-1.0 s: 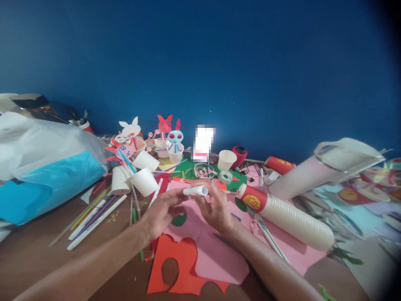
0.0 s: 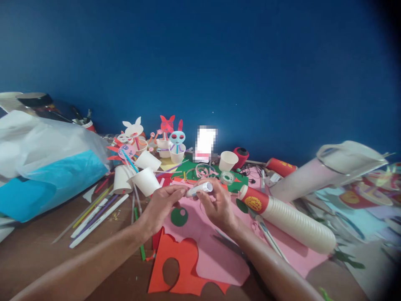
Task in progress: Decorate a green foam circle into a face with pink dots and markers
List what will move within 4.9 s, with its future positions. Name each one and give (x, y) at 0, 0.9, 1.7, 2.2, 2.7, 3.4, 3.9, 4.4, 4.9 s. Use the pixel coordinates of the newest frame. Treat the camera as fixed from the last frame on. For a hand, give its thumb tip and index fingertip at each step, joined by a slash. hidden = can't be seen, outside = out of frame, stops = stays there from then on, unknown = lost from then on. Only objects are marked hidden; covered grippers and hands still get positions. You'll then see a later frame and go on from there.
white glue stick: (200, 189) (200, 192) (199, 194) (200, 194) (198, 195) (198, 195) (198, 195) (198, 194) (209, 172)
left hand: (186, 190)/(191, 190) (183, 190)/(189, 191) (184, 193)/(190, 192) (185, 198)/(191, 193) (184, 204)/(195, 193) (186, 205)/(195, 196) (186, 199)/(192, 192) (186, 191)/(190, 194) (178, 184)/(182, 184)
right hand: (200, 192)/(198, 188) (199, 195)/(197, 187) (199, 198)/(195, 189) (198, 198)/(195, 190) (197, 201)/(195, 191) (196, 199)/(193, 191) (197, 199)/(194, 190) (197, 199)/(194, 189) (214, 174)/(212, 168)

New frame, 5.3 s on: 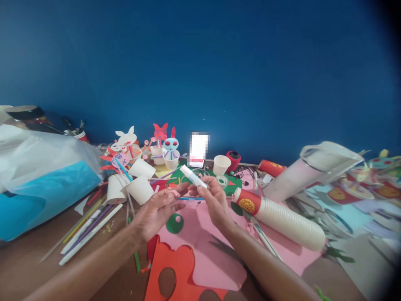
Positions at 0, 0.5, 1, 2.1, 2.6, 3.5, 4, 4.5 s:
white glue stick: (194, 177) (178, 193) (173, 190) (176, 192) (177, 192) (176, 192) (176, 192) (183, 201)
left hand: (174, 194)/(176, 198) (181, 202)/(183, 204) (172, 193)/(175, 194) (176, 196)/(180, 198) (177, 196)/(181, 198) (175, 195)/(178, 198) (175, 196)/(179, 200) (183, 211)/(188, 215)
right hand: (200, 186)/(201, 183) (177, 210)/(181, 201) (199, 184)/(190, 198) (182, 204)/(182, 210) (182, 205)/(180, 206) (183, 205)/(183, 210) (183, 203)/(178, 214) (198, 184)/(193, 187)

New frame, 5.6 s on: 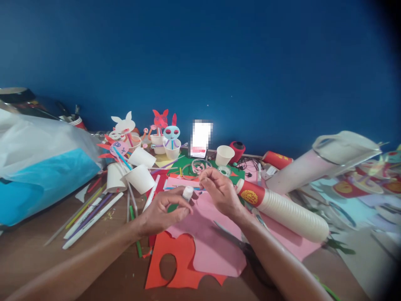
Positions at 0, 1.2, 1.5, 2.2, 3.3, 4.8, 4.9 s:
white glue stick: (187, 195) (187, 194) (188, 196) (187, 191) (183, 186) (184, 193) (186, 192)
left hand: (188, 210)/(194, 215) (185, 208)/(190, 214) (185, 210)/(189, 216) (185, 206)/(189, 212) (182, 198)/(185, 201) (184, 204)/(185, 211) (185, 205)/(185, 211)
right hand: (203, 178)/(202, 185) (203, 190)/(196, 194) (202, 191)/(199, 194) (221, 171)/(225, 180) (195, 190)/(193, 186) (189, 196)/(188, 194) (188, 196)/(188, 195)

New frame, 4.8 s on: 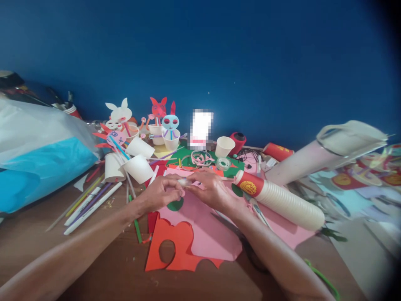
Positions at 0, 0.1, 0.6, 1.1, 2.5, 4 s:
white glue stick: (183, 182) (185, 181) (210, 161) (229, 162) hidden hidden
green foam circle: (175, 204) (175, 204) (175, 204) (175, 204) (175, 204) (184, 181)
left hand: (183, 193)/(184, 200) (184, 194)/(184, 200) (175, 169)/(179, 170) (174, 169)/(178, 173) (185, 185)/(193, 182) (184, 179)/(175, 182)
right hand: (187, 185)/(187, 183) (187, 185)/(187, 184) (221, 160)/(218, 156) (232, 164)/(229, 158) (194, 179)/(194, 181) (198, 175)/(198, 179)

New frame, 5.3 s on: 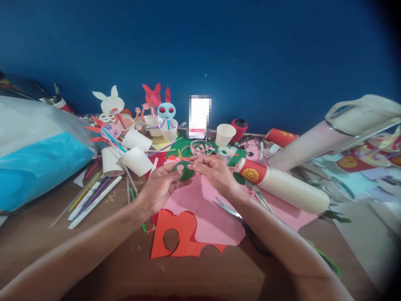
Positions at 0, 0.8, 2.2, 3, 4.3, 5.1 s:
left hand: (186, 170)/(191, 163) (189, 172)/(192, 165) (189, 172)/(189, 167) (188, 169)/(188, 171) (187, 167)/(189, 170) (186, 169)/(187, 175)
right hand: (193, 165)/(198, 173) (192, 165)/(195, 171) (192, 167)/(191, 172) (191, 170)/(188, 174) (192, 166)/(193, 169) (198, 158)/(193, 166)

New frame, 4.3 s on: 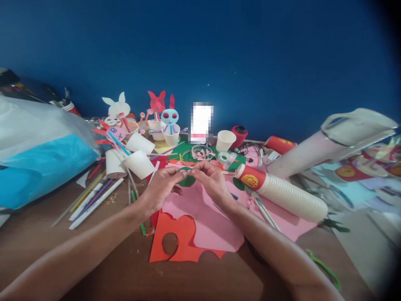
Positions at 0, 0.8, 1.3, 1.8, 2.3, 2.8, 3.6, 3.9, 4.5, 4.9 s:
green foam circle: (186, 177) (189, 170) (186, 170) (186, 173) (182, 174) (182, 171) (176, 163) (175, 162) (180, 170) (182, 173)
small pink foam dot: hidden (192, 167) (189, 167) (190, 169) (186, 169) (185, 167) (179, 159) (178, 158) (184, 165) (185, 169)
left hand: (188, 172)/(190, 174) (188, 173)/(188, 179) (183, 172)/(182, 179) (184, 177)/(184, 181) (179, 173)/(179, 177) (178, 168)/(179, 174) (171, 163)/(174, 166) (169, 161)/(172, 164) (176, 166)/(177, 171) (178, 168)/(179, 176)
right hand: (193, 170)/(194, 173) (199, 163)/(195, 170) (202, 159)/(194, 174) (190, 171)/(194, 178) (187, 172)/(192, 179) (196, 165)/(192, 173) (202, 164)/(201, 157) (208, 162)/(207, 157) (209, 155)/(203, 158) (210, 153)/(205, 154)

